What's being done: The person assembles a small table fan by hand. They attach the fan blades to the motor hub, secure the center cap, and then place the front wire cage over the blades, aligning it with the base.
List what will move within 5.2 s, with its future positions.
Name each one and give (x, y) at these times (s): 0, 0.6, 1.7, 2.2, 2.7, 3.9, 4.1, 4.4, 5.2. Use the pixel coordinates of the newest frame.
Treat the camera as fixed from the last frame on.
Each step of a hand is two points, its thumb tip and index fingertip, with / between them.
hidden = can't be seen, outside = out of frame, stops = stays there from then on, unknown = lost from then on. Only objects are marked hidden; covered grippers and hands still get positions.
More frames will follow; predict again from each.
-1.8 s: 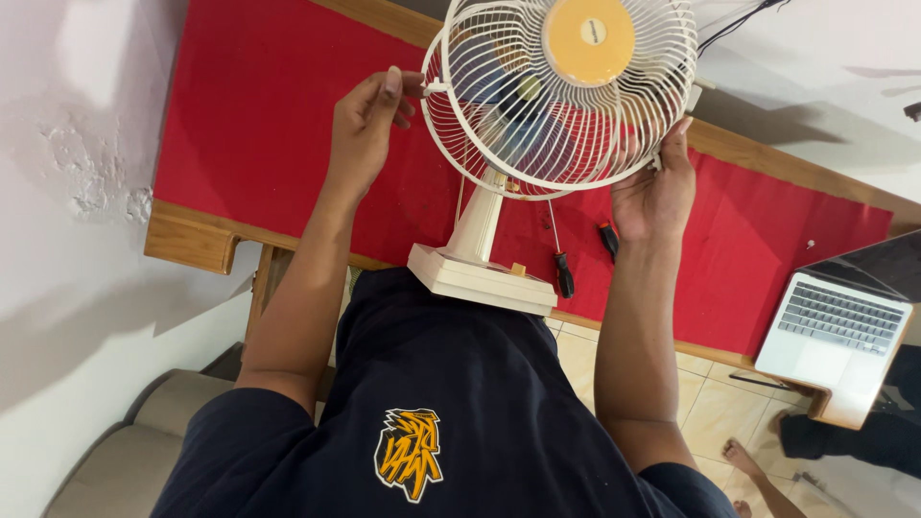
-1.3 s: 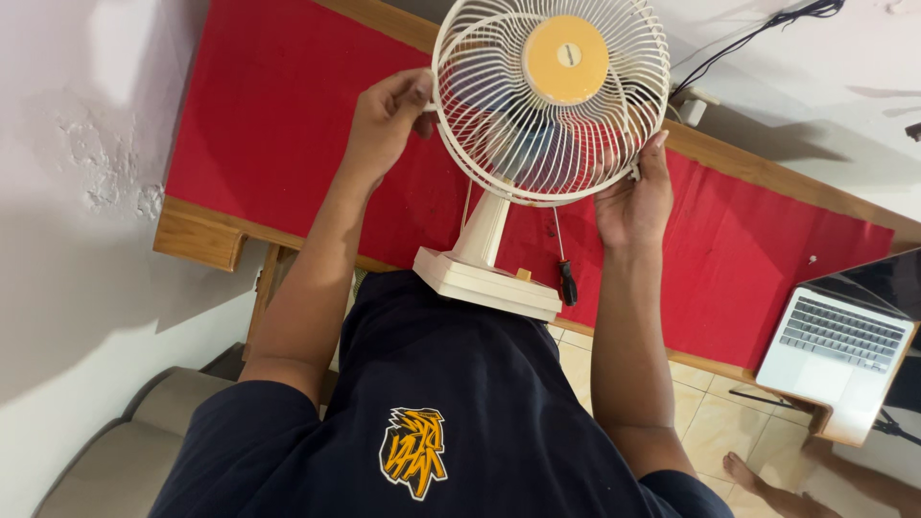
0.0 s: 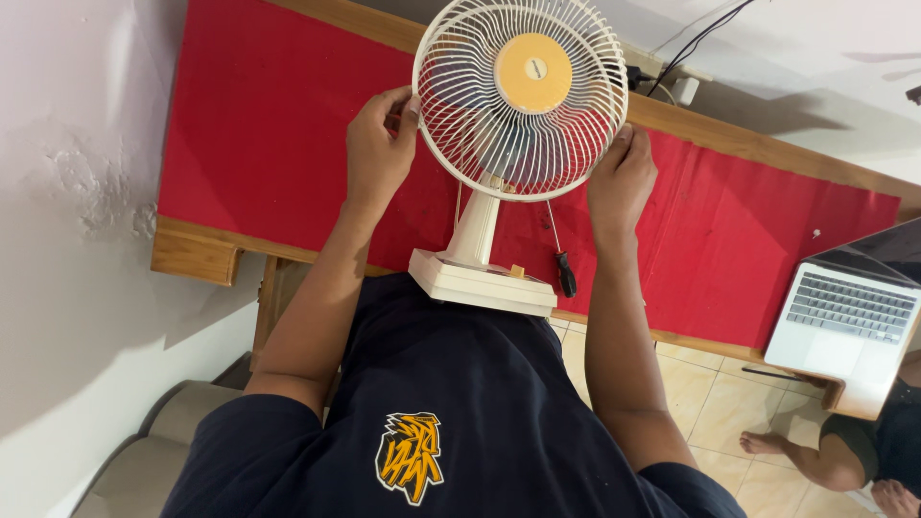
cream table fan: (499, 161) (498, 162) (499, 162) (501, 187) stops
front wire cage with yellow center: (524, 91) (520, 94) (521, 88) (531, 114) (526, 114) stops
left hand: (416, 100)/(417, 92) (416, 102)/(415, 93) (419, 99)/(414, 74) (429, 118)/(422, 94) (424, 118)/(419, 88) (418, 92)/(417, 91) stops
right hand: (625, 128)/(614, 131) (620, 133)/(613, 135) (613, 140)/(609, 134) (615, 165)/(610, 155) (610, 168)/(615, 140) stops

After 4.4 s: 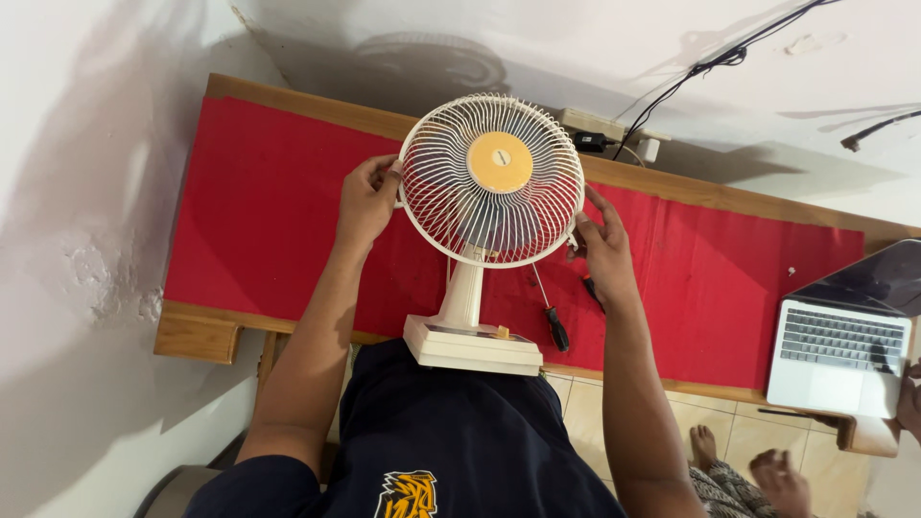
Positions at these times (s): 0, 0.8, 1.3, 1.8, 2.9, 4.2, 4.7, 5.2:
cream table fan: (479, 240) (479, 236) (477, 235) (478, 232) (475, 227) (467, 226) stops
front wire cage with yellow center: (495, 176) (494, 173) (492, 170) (494, 166) (490, 165) (482, 164) stops
left hand: (400, 163)/(405, 160) (399, 160)/(405, 156) (398, 157)/(406, 155) (397, 156)/(404, 155) (390, 157)/(397, 138) (385, 170)/(384, 138) (367, 150)/(387, 149) (371, 140)/(382, 152)
right hand: (580, 214)/(582, 189) (579, 214)/(582, 190) (580, 210)/(581, 188) (588, 173)/(578, 162) (584, 173)/(575, 157) (576, 173)/(566, 159) stops

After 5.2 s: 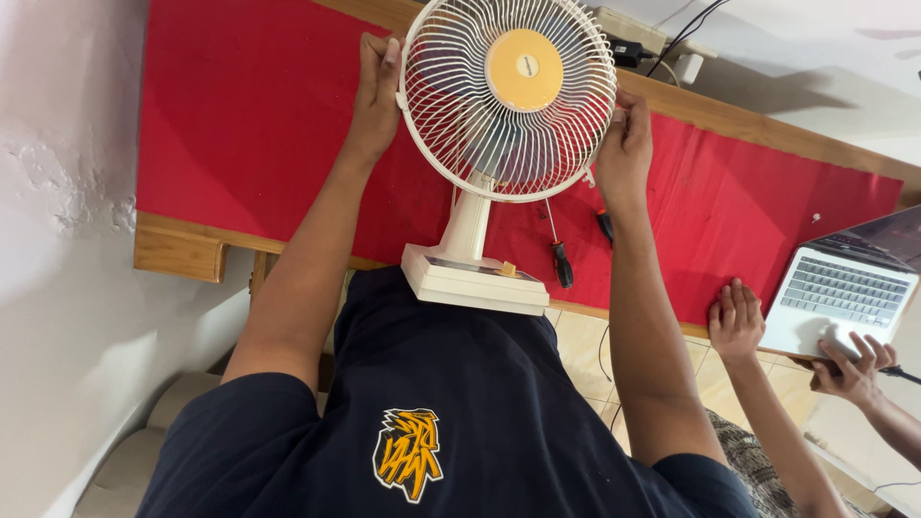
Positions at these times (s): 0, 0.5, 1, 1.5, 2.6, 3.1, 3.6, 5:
cream table fan: (488, 161) (488, 164) (500, 157) (507, 156) (514, 159) (515, 157) (515, 157) (525, 158)
front wire cage with yellow center: (514, 86) (514, 90) (524, 83) (531, 83) (536, 84) (535, 85) (534, 84) (545, 93)
left hand: (392, 45)/(402, 62) (397, 52)/(399, 49) (409, 51)/(419, 7) (422, 44)/(425, 1) (544, 205)/(579, 129) (550, 206)/(589, 140) (549, 203)/(590, 143) (546, 182)/(537, 99)
right hand: (621, 109)/(611, 95) (618, 111)/(609, 93) (619, 144)/(613, 125) (608, 158)/(612, 142) (595, 186)/(611, 146) (586, 185)/(610, 140) (583, 184)/(608, 136) (612, 127)/(574, 111)

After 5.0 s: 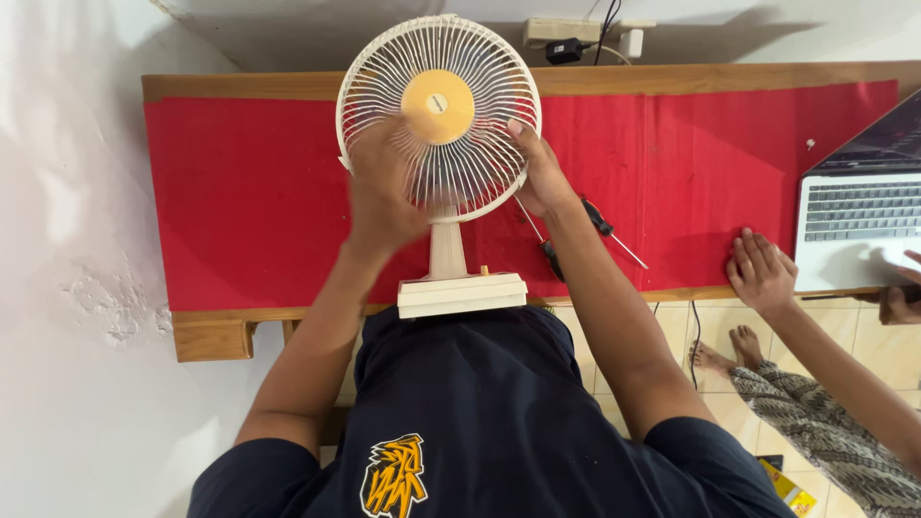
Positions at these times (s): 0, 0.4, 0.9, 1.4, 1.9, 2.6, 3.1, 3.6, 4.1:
cream table fan: (445, 176) (446, 176) (439, 154) (420, 149) (427, 190) (416, 192) (418, 204) (422, 207) (425, 208)
front wire cage with yellow center: (439, 115) (440, 118) (429, 122) (420, 181) (431, 237) (420, 244) (424, 266) (424, 272) (429, 275)
left hand: (461, 191)/(422, 124) (330, 88)/(372, 90) (258, 96)/(312, 68) (250, 160)/(288, 120) (373, 276)/(312, 171) (371, 283)/(309, 186) (401, 315)/(340, 221) (407, 319)/(349, 230) (410, 320)/(357, 233)
right hand: (515, 121)/(487, 118) (512, 128)/(496, 119) (524, 196)/(525, 119) (505, 244)/(514, 140) (554, 312)/(577, 138) (455, 257)/(472, 176) (473, 241)/(491, 200) (483, 238)/(491, 227) (495, 253)/(504, 236)

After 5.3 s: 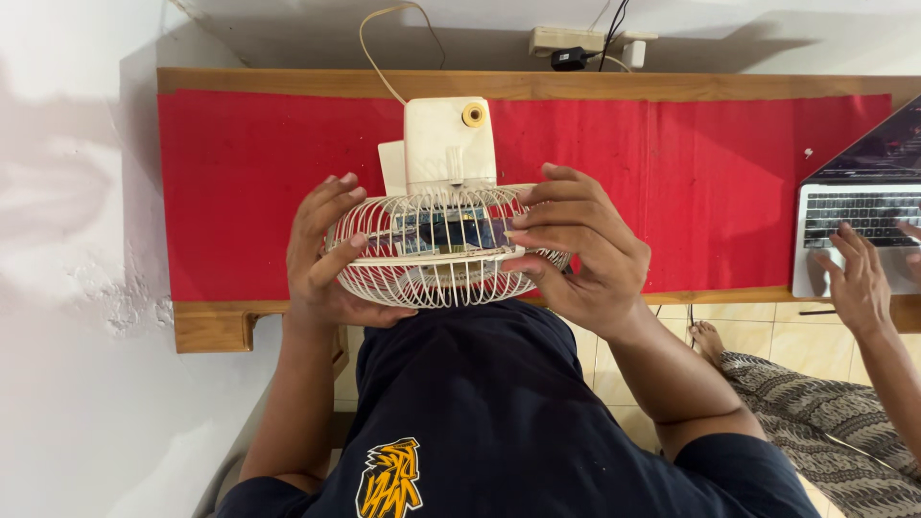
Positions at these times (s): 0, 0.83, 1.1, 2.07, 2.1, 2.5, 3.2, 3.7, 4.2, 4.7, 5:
front wire cage with yellow center: (446, 279) (451, 298) (447, 295) (437, 305) (436, 305) (434, 303) (448, 295) (447, 290) (448, 299) (455, 309) (450, 309)
black-handled screwdriver: (537, 290) (537, 290) (538, 181) (536, 234) (536, 234) (543, 249) (566, 180) (569, 234) stops
orange and black screwdriver: (605, 220) (605, 220) (605, 220) (605, 220) (605, 220) (605, 220) (605, 220) (603, 215) (557, 200) (509, 191) (542, 181)
left hand: (422, 313)/(363, 238) (416, 324)/(372, 247) (434, 334)/(434, 272) (480, 320)/(468, 298) (480, 320)/(468, 299) (481, 317)/(464, 298) (482, 305)/(473, 287) (498, 307)/(479, 285) (501, 317)/(483, 298) (502, 325)/(482, 304) (474, 335)/(444, 311)
right hand: (501, 267)/(521, 234) (571, 188)/(592, 167) (542, 218)/(547, 203) (592, 267)/(554, 266) (593, 267)/(555, 266) (606, 290)/(553, 271) (562, 184)/(565, 182) (577, 196)/(596, 183) (527, 183)/(518, 204) (504, 185)/(481, 211) (535, 170)/(491, 188)

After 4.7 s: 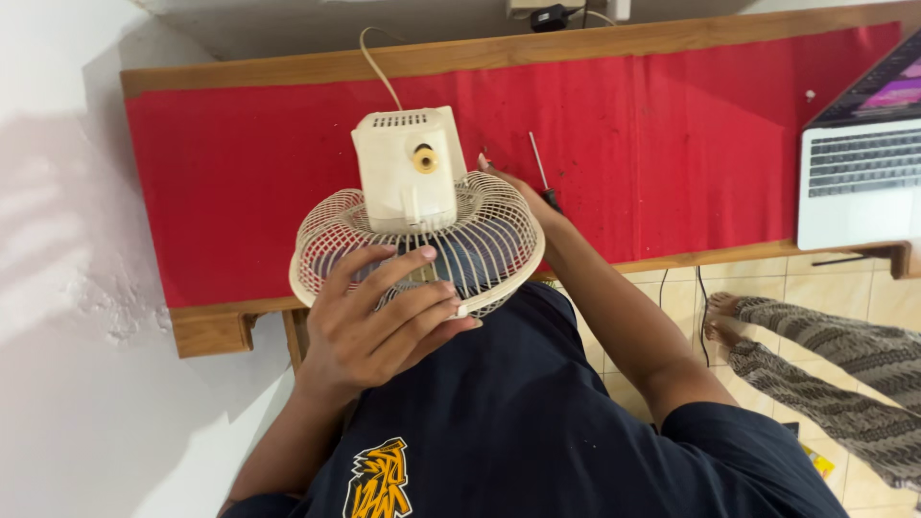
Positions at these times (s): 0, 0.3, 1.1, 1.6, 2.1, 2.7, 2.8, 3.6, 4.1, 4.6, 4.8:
cream table fan: (414, 216) (417, 204) (440, 135) (440, 127) (443, 123) (440, 124) stops
front wire cage with yellow center: (423, 305) (429, 299) (418, 218) (419, 212) (421, 215) (418, 214) stops
orange and black screwdriver: (489, 167) (519, 154) (523, 156) (527, 173) (622, 117) (604, 119) (604, 119) (600, 129) (581, 130) (560, 121) (543, 114)
left hand: (474, 317)/(449, 298) (445, 330)/(412, 309) (318, 234)/(316, 234) (472, 232)/(474, 167) (460, 236)/(473, 187) (461, 234)/(472, 186) (464, 232)/(471, 186) (463, 236)/(472, 190) (460, 240)/(469, 192) stops
right hand: (485, 160)/(464, 189) (512, 143)/(469, 165) (485, 132)/(501, 135) (491, 156)/(512, 151) (584, 137)/(647, 94) (576, 131)/(631, 89) (576, 131)/(631, 89) (569, 142)/(627, 99) (546, 153)/(594, 107) (531, 147)/(570, 99) (521, 142)/(551, 89)

